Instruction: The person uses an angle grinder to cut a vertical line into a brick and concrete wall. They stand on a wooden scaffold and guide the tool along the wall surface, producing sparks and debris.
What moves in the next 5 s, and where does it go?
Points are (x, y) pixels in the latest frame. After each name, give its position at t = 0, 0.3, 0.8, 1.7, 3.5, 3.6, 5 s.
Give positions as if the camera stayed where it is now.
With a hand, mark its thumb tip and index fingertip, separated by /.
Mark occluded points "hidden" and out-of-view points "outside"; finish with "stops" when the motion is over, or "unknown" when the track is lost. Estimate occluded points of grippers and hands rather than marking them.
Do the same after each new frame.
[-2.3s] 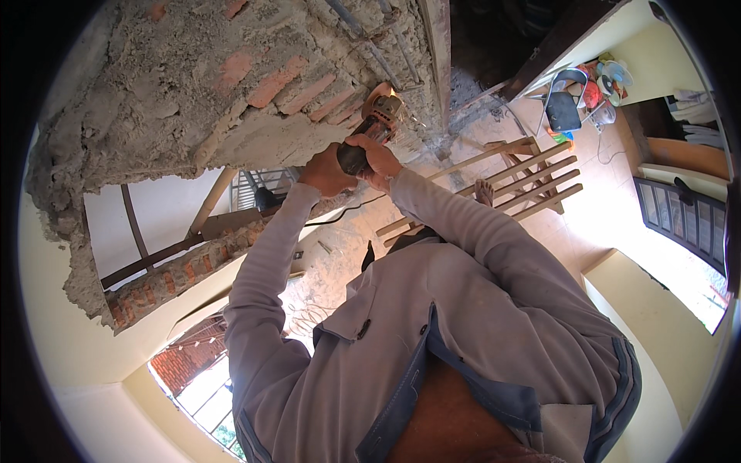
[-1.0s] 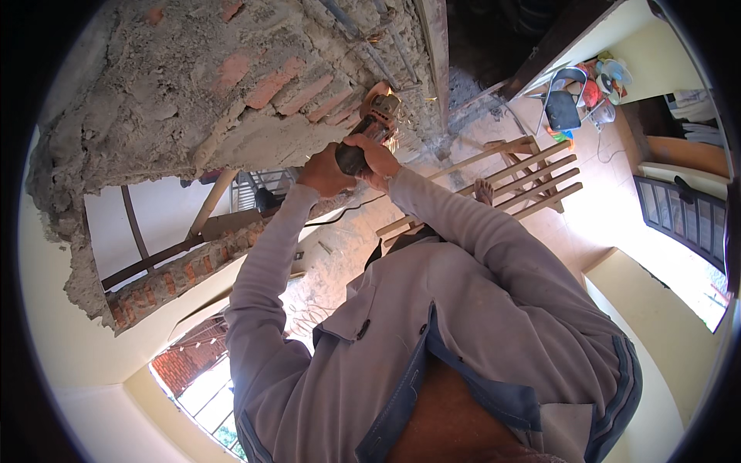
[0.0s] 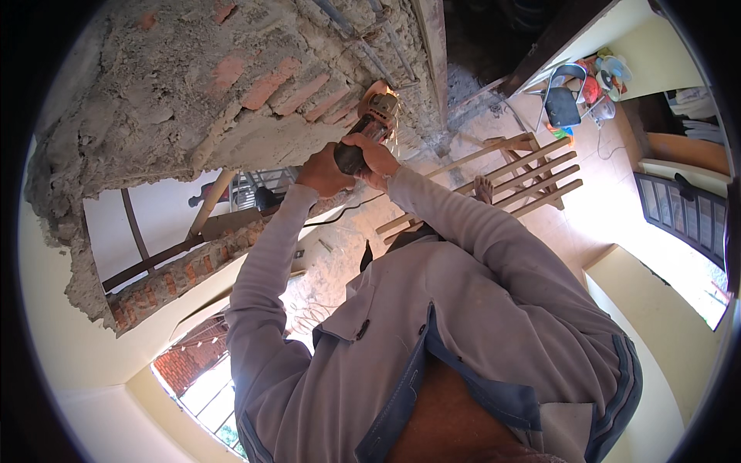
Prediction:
corded angle grinder: (367, 126) (367, 126) (367, 126) (368, 127) (370, 131) (370, 132) (316, 122)
left hand: (351, 185)/(337, 152) (351, 187)/(337, 151) (350, 186)/(337, 150) (350, 185)/(338, 149) (354, 190)/(340, 156) (354, 189)/(340, 157) (316, 213)/(293, 163)
right hand: (345, 138)/(346, 140) (345, 139)/(346, 140) (345, 139)/(346, 140) (346, 139)/(347, 140) (347, 143)/(348, 145) (348, 142)/(348, 145) (289, 147)/(297, 144)

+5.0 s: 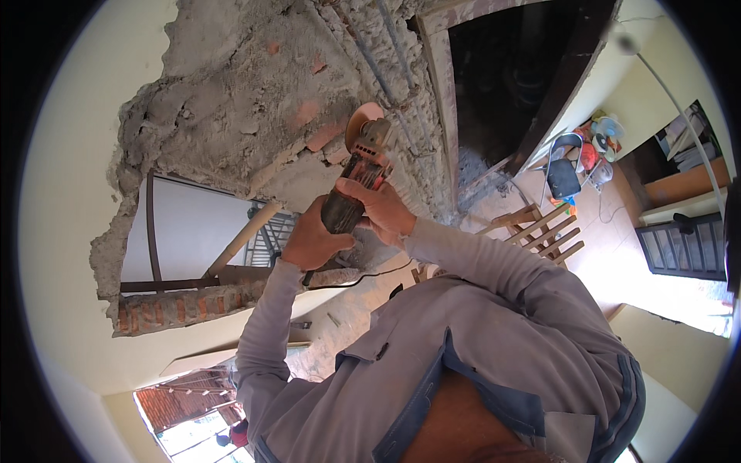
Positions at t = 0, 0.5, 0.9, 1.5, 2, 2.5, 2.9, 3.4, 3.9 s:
left hand: (352, 243)/(336, 202) (344, 238)/(332, 198) (341, 234)/(333, 195) stops

